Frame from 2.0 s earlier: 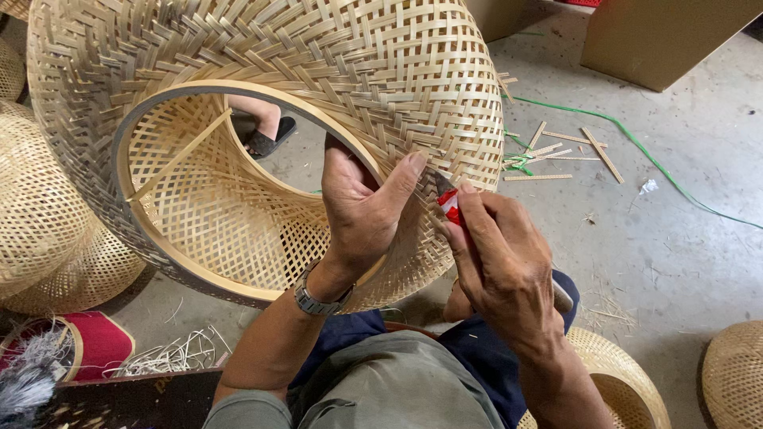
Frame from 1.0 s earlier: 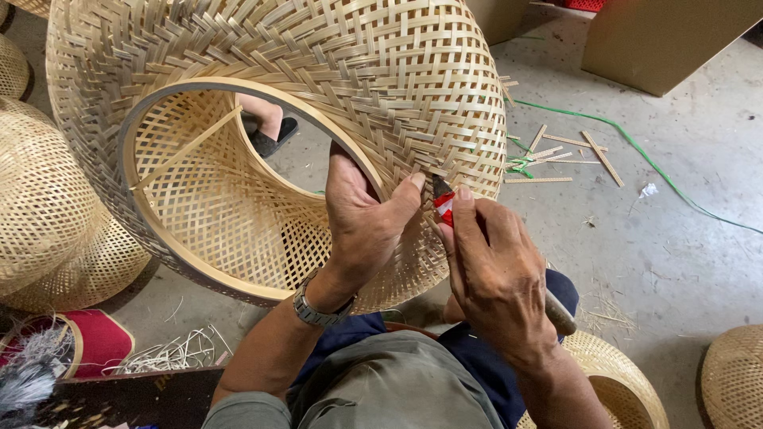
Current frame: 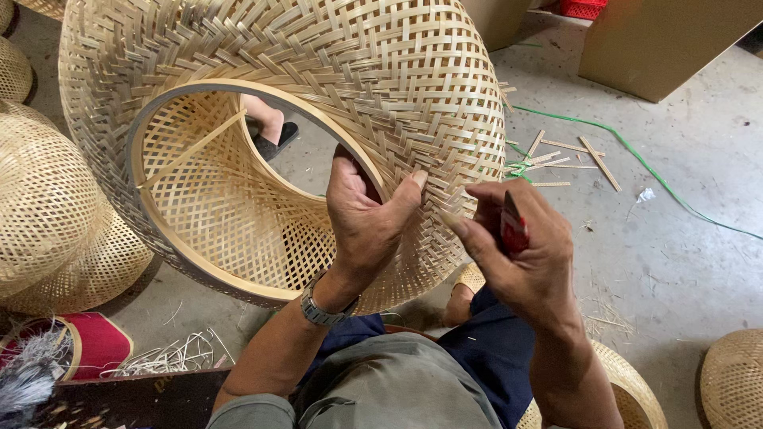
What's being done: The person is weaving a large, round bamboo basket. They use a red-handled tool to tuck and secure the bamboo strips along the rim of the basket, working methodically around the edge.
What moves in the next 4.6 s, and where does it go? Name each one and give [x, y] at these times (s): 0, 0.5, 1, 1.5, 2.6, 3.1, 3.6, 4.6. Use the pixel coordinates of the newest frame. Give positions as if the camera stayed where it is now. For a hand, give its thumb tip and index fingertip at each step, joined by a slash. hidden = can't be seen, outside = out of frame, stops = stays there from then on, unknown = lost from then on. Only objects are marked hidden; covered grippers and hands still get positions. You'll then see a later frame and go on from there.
knife tool with red-wrapped grip: [514, 232] [480, 218] [478, 218] [477, 223] [454, 193] [455, 190] [479, 196] [485, 217]
left hand: [415, 176]/[391, 152] [424, 177]/[400, 157] [423, 177]/[405, 159] [412, 165]/[403, 157] [404, 165]/[403, 169] [405, 163]/[404, 171] [398, 154]/[403, 156] [412, 157]/[406, 172]
right hand: [454, 222]/[468, 190] [434, 209]/[445, 177] [435, 207]/[441, 179] [437, 211]/[444, 175] [453, 207]/[465, 205] [455, 201]/[464, 196] [469, 201]/[474, 181] [438, 212]/[451, 177]

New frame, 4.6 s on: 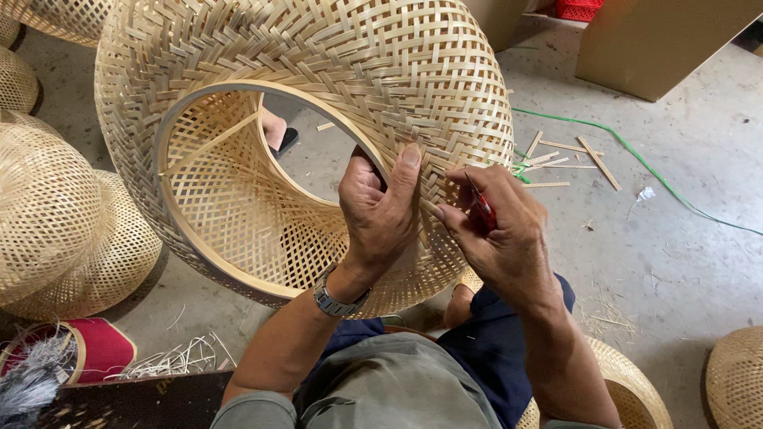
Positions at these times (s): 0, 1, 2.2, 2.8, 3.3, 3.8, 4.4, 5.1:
large woven bamboo basket: [303, 143] [282, 133] [285, 133] [282, 134] [289, 132] [294, 130] [300, 127] [301, 136]
knife tool with red-wrapped grip: [484, 213] [465, 190] [462, 188] [459, 187] [455, 187] [490, 209] [501, 190] [480, 202]
left hand: [413, 156]/[407, 171] [409, 149]/[409, 143] [414, 163]/[412, 161] [415, 160]/[413, 160] [422, 162]/[417, 157] [430, 167]/[422, 162] [429, 169]/[418, 159] [404, 146]/[407, 145]
right hand: [439, 209]/[451, 175] [461, 201]/[464, 181] [458, 197]/[465, 183] [461, 197]/[464, 188] [454, 200]/[465, 179] [443, 204]/[458, 165] [455, 215]/[494, 130] [437, 218]/[476, 142]

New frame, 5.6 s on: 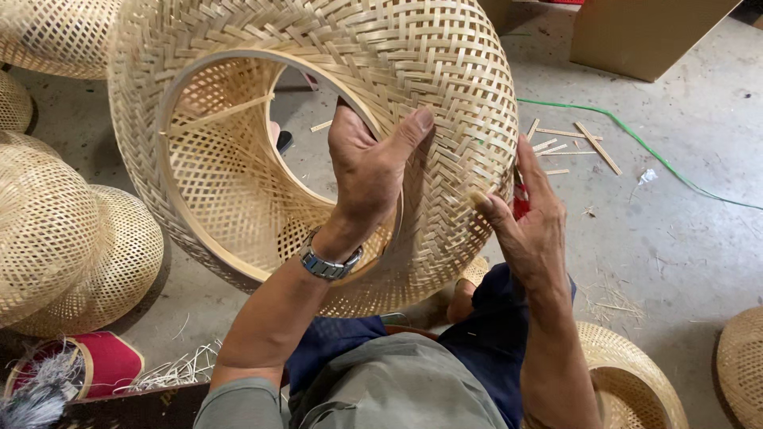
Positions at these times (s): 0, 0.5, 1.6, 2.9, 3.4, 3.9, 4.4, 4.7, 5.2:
large woven bamboo basket: [312, 138] [299, 128] [272, 123] [272, 127] stops
knife tool with red-wrapped grip: [520, 203] [516, 239] [452, 168] [440, 176] [439, 170] [440, 169] [437, 170] [440, 169] [436, 175]
left hand: [420, 112]/[385, 127] [396, 118]/[387, 97] [378, 116]/[384, 125] [397, 135]/[392, 127] [405, 136]/[400, 128] [403, 138]/[396, 123] [402, 139]/[395, 130] [403, 140]/[395, 129] [389, 141]/[394, 137]
right hand: [473, 196]/[524, 136] [540, 191]/[515, 175] [447, 185]/[451, 148] [435, 193]/[441, 155] [442, 187]/[439, 156] [440, 187]/[437, 159] [441, 188]/[437, 160] [443, 184]/[439, 156] [431, 197]/[435, 159]

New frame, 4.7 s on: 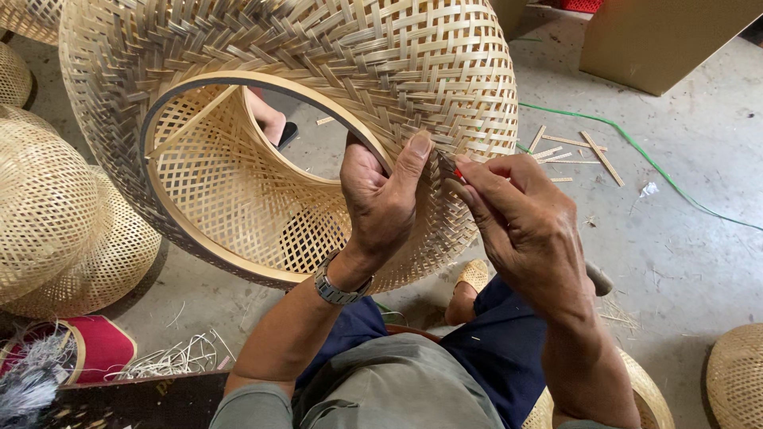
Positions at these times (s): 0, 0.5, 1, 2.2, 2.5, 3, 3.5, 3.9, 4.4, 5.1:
large woven bamboo basket: [288, 125] [290, 125] [296, 124] [295, 130] [295, 130] [308, 130] [308, 132] [304, 133] [313, 135] [310, 135]
left hand: [420, 143]/[412, 131] [407, 143]/[411, 139] [409, 140]/[413, 149] [418, 152]/[407, 137] [419, 155]/[409, 142] [417, 139]/[423, 136] [422, 147]/[428, 146] [421, 149]/[430, 144] [412, 131]/[421, 150] [417, 141]/[426, 160]
right hand: [460, 190]/[457, 162] [446, 203]/[453, 164] [444, 201]/[453, 162] [459, 187]/[457, 159] [459, 194]/[460, 162] [453, 203]/[461, 174] [456, 194]/[459, 167] [458, 198]/[459, 160] [452, 193]/[458, 159] [453, 192]/[456, 162]

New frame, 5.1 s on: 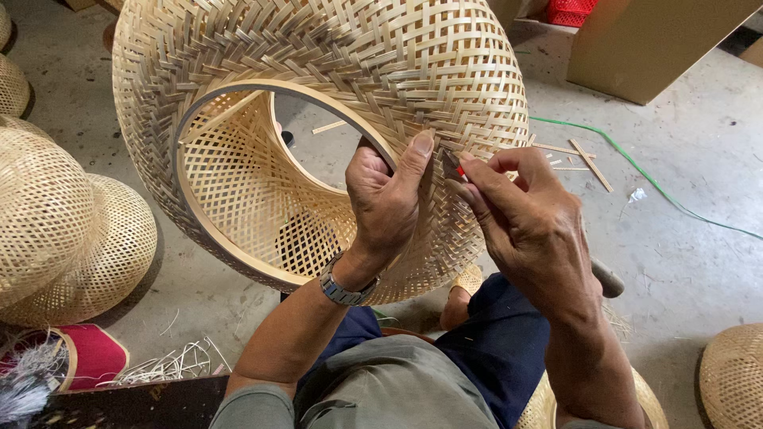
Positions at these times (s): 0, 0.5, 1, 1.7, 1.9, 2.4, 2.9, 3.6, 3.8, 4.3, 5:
large woven bamboo basket: [321, 137] [324, 137] [331, 139] [333, 141] [333, 141] [336, 139] [328, 139] [325, 139] [324, 139] [323, 140] [340, 141]
knife tool with red-wrapped grip: [461, 172] [464, 170] [480, 185] [463, 184] [464, 183] [457, 186] [462, 194] [488, 207] [491, 207] [489, 207] [549, 212]
left hand: [423, 143]/[431, 161] [422, 145]/[430, 154] [415, 134]/[418, 125] [417, 127]/[417, 109] [414, 128]/[417, 111] [424, 142]/[422, 131] [425, 144]/[414, 135] [428, 148]/[416, 138] [430, 150]/[416, 143] [426, 153]/[412, 149] [390, 121]/[388, 126]
right hand: [457, 191]/[461, 163] [462, 190]/[466, 159] [472, 196]/[481, 169] [459, 200]/[464, 173] [459, 198]/[465, 169] [453, 207]/[462, 172] [450, 218]/[469, 175] [438, 200]/[457, 168] [436, 199]/[462, 163] [436, 200]/[461, 167] [500, 209]/[543, 147]

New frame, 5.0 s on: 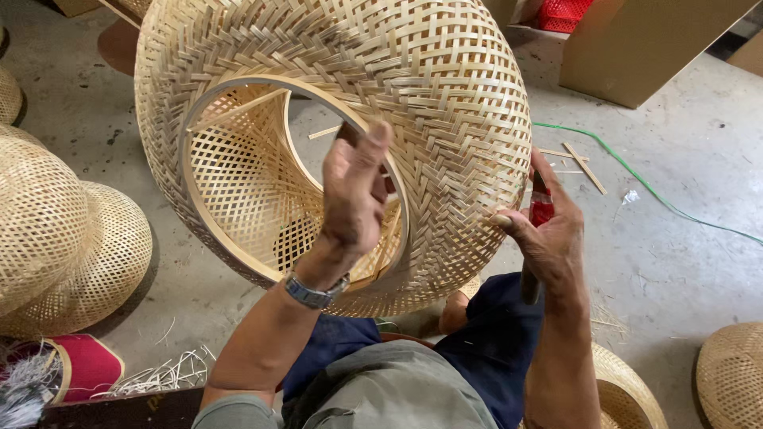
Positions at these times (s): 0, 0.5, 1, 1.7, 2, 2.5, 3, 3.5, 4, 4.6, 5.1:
large woven bamboo basket: [333, 145] [289, 134] [292, 131] [286, 131] [285, 131] [286, 132] [287, 132] [278, 126] [267, 123] [265, 115] [267, 125]
knife tool with red-wrapped grip: [541, 213] [514, 199] [481, 201] [456, 198] [454, 199] [472, 213] [479, 218] [466, 213] [478, 190] [460, 181] [475, 176]
left hand: [381, 125]/[381, 130] [399, 64]/[402, 56] [363, 91]/[340, 102] [382, 110]/[373, 123] [382, 104]/[369, 136] [377, 112]/[370, 125] [377, 109]/[374, 109] [370, 103]/[340, 141] [383, 121]/[380, 143] [379, 107]/[372, 97] [370, 96]/[362, 91]
right hand: [493, 212]/[534, 150] [478, 187]/[503, 149] [468, 202]/[481, 173] [456, 207]/[466, 209] [454, 207]/[466, 216] [450, 216]/[464, 199] [433, 211]/[452, 178] [422, 208]/[438, 182] [470, 195]/[475, 157] [452, 194]/[456, 151] [466, 183]/[469, 152]

